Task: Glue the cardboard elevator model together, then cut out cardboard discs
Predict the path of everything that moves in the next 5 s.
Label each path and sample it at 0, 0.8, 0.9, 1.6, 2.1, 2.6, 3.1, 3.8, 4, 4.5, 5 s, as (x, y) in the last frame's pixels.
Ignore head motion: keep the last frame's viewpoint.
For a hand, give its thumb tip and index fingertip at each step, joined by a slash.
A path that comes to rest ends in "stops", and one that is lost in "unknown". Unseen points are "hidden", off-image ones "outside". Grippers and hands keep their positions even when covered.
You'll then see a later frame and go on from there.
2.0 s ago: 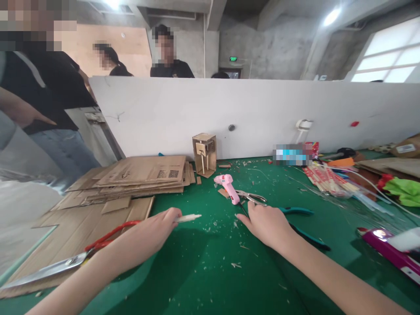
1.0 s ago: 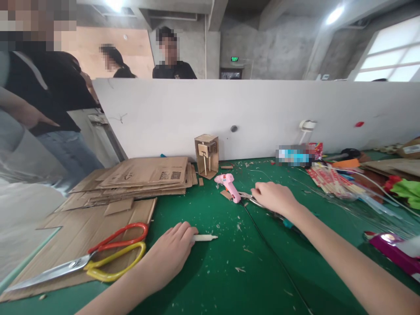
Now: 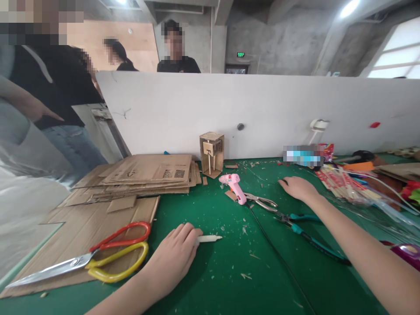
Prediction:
white pen: (208, 238) (209, 237) (208, 238) (209, 238) (210, 237) (211, 236) (211, 235) (211, 235) (211, 235) (214, 214) (207, 220)
left hand: (196, 242)/(201, 239) (197, 241)/(204, 234) (197, 241)/(204, 233) (197, 242)/(205, 231) (198, 241)/(207, 228) (199, 243)/(207, 228) (201, 243)/(208, 228) (201, 243)/(208, 227) (200, 241)/(208, 228) (204, 217)/(210, 212) (206, 220)/(213, 227)
right hand: (280, 180)/(285, 186) (274, 172)/(274, 172) (273, 176)/(275, 177) (295, 170)/(302, 165) (298, 166)/(305, 161) stops

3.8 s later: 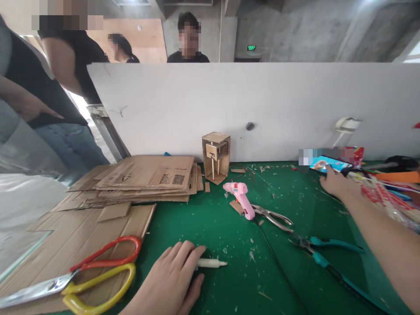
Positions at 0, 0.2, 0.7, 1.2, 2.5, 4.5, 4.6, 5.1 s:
white pen: (210, 262) (209, 266) (204, 286) hidden (193, 249) (312, 220) (309, 207) (287, 215)
left hand: (197, 272)/(207, 251) (196, 270)/(207, 253) (200, 246)/(209, 236) (202, 251)/(212, 262) (189, 224)/(190, 213) unknown

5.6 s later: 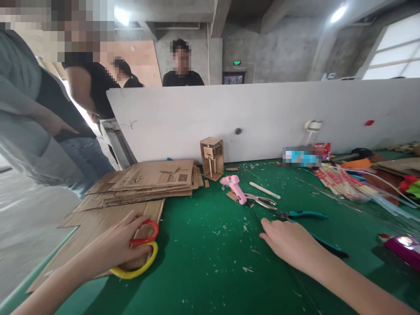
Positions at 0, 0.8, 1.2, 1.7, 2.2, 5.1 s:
red and yellow scissors: (121, 259) (195, 267) stops
teal-handled pliers: (301, 218) (286, 217) (293, 212) (298, 203) (321, 212) hidden
silver metal pliers: (262, 201) (262, 201) (262, 201) (262, 201) (261, 191) hidden
left hand: (147, 242)/(151, 220) outside/(247, 272) (236, 248)/(236, 233) (220, 252)/(222, 241) (219, 253)/(221, 245) unknown
right hand: (267, 234)/(268, 234) (286, 216)/(290, 219) (297, 218)/(297, 217) (297, 206)/(300, 199) (265, 197)/(264, 196) (213, 230)/(208, 209)

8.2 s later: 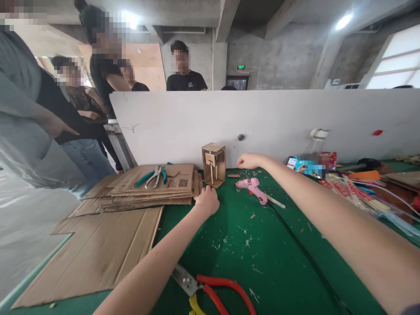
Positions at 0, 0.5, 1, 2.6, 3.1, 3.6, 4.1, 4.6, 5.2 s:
red and yellow scissors: (192, 287) (192, 287) (192, 287) (192, 287) (196, 287) (240, 275) (242, 233) (233, 200) (223, 223)
large notched cardboard sheet: (95, 250) (95, 250) (95, 250) (110, 252) (109, 264) (108, 246) (142, 204) (133, 166) (115, 164)
small cardboard scrap: (208, 188) (218, 199) (228, 201) hidden hidden hidden hidden hidden hidden
small cardboard strip: (234, 176) (229, 174) (253, 132) hidden hidden hidden hidden hidden hidden
left hand: (217, 199)/(214, 194) (216, 206)/(219, 202) (228, 206)/(234, 202) (137, 224)/(136, 210) (141, 229)/(132, 220) (124, 196)/(117, 197) (123, 174)/(124, 176) (123, 180)/(116, 172) (115, 179)/(114, 177)
right hand: (240, 168)/(239, 170) (227, 177)/(227, 174) (251, 126)/(249, 128) unknown

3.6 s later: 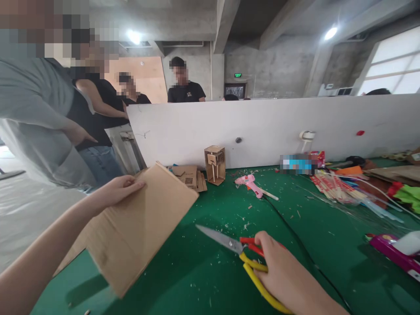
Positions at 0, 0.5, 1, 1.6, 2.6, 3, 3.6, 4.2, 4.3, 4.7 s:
red and yellow scissors: (239, 248) (239, 210) (231, 188) (224, 206) (219, 208) (222, 207) (223, 206) stops
large notched cardboard sheet: (135, 226) (159, 194) (152, 164) (141, 162) (147, 160) (167, 165) stops
left hand: (147, 186)/(141, 188) (146, 169)/(146, 171) (146, 174)/(141, 167) (141, 173)/(143, 170) (153, 174)/(156, 168) (171, 184)/(172, 180) (170, 186)/(172, 181) (173, 186)/(175, 181) (172, 186)/(174, 181) (173, 187)/(177, 181)
right hand: (259, 266)/(254, 253) (241, 215)/(230, 228) (226, 194)/(223, 202) (221, 213)/(214, 217) (214, 216)/(215, 223) (218, 215)/(215, 221) (219, 215)/(217, 220) (220, 215)/(218, 219) (221, 215)/(218, 219) (223, 213)/(220, 222)

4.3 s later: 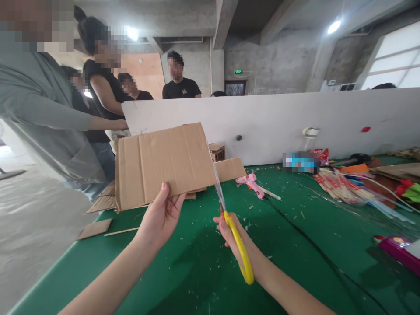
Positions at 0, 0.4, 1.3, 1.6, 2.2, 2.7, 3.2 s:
red and yellow scissors: (223, 207) (225, 206) (228, 212) (228, 215) (223, 224) stops
large notched cardboard sheet: (165, 164) (164, 164) (169, 167) (167, 167) (153, 177) (146, 179) (152, 189)
left hand: (167, 186)/(169, 181) (169, 187)/(173, 181) (172, 191)/(175, 184) (171, 193)/(175, 186) (160, 206)/(163, 197) (161, 211)/(164, 203) (160, 217)/(163, 207)
right hand: (220, 217)/(217, 221) (222, 215)/(219, 224) (221, 223)/(227, 233) (220, 225)/(228, 233) (215, 239)/(219, 245) (218, 236)/(218, 242) (217, 236)/(220, 246)

